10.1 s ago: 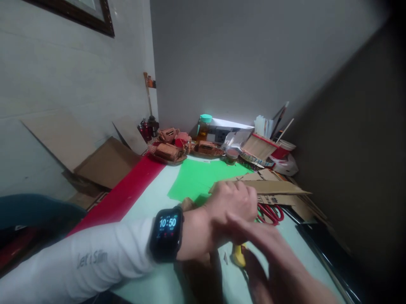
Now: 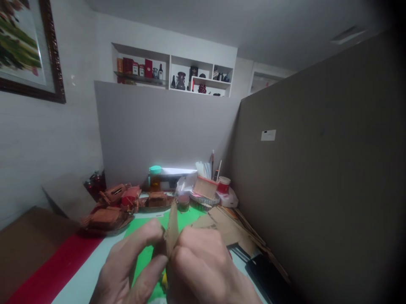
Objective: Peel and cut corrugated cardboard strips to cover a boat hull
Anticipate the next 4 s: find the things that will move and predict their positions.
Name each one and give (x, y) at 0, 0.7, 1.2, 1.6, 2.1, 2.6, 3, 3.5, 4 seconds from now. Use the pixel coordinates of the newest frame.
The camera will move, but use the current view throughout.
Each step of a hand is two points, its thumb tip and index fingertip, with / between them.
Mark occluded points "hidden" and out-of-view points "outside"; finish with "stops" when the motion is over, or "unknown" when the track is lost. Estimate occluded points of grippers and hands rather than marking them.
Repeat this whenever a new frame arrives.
brown corrugated cardboard strip: (172, 236) (175, 261) (160, 270) (165, 265) (172, 222) (150, 245) (152, 260) (150, 272) (159, 268)
right hand: (171, 258)/(178, 290) (179, 232)/(179, 201) (172, 242)/(164, 212) (185, 214)/(184, 201) (200, 195)/(200, 191) (177, 226)/(175, 241) (174, 252)/(182, 271) (170, 275)/(181, 277) (180, 249)/(189, 262)

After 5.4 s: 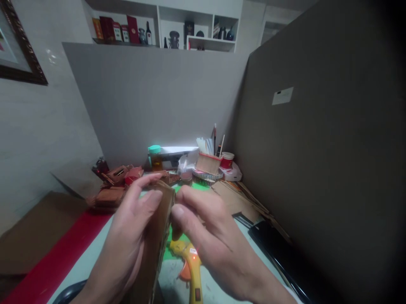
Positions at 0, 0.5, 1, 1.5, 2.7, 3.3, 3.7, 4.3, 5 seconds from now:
brown corrugated cardboard strip: (157, 241) (172, 242) (171, 250) (170, 247) (165, 250) (166, 248) (164, 248) (169, 225) (167, 230)
left hand: (164, 188)/(162, 176) (176, 207)/(163, 230) (166, 212)/(167, 229) (170, 206)/(162, 229) (166, 206)/(158, 229) (164, 204)/(157, 226) (162, 206)/(156, 227) (162, 214)/(168, 230) (160, 212)/(166, 234)
right hand: (175, 205)/(184, 230) (177, 212)/(190, 233) (173, 221)/(184, 235) (174, 216)/(185, 229) (167, 211)/(185, 231) (167, 212)/(186, 232) (168, 214)/(180, 235) (163, 223)/(180, 233) (168, 214)/(180, 230)

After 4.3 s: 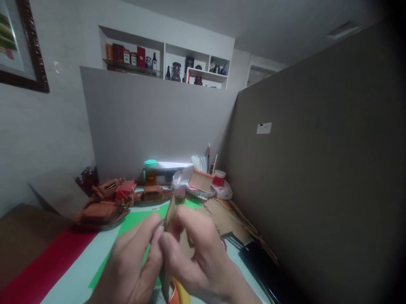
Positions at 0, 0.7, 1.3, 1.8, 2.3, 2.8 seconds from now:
brown corrugated cardboard strip: (167, 241) (166, 245) (165, 221) (163, 220) (167, 216) (168, 225)
left hand: (161, 230)/(165, 247) (160, 228)/(164, 249) (145, 230)/(155, 227) (156, 223)/(152, 248) (165, 226)/(162, 249) (165, 228)/(164, 253)
right hand: (164, 237)/(179, 248) (169, 229)/(178, 244) (169, 241)/(175, 261) (164, 231)/(170, 255) (169, 232)/(169, 234) (167, 241)/(177, 245)

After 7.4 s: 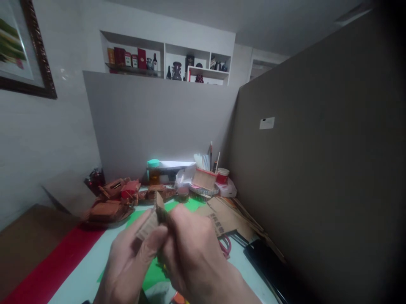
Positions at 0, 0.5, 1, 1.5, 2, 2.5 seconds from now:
brown corrugated cardboard strip: (154, 220) (163, 238) (169, 246) (179, 222) (163, 204) (164, 204)
left hand: (168, 222)/(176, 216) (162, 213)/(174, 205) (164, 212)/(176, 198) (182, 239)/(182, 251) (166, 218)/(173, 218) (165, 221)/(162, 245)
right hand: (166, 230)/(167, 243) (169, 226)/(176, 240) (175, 214)/(189, 233) (188, 200)/(184, 213) (162, 214)/(175, 221) (168, 217)/(168, 226)

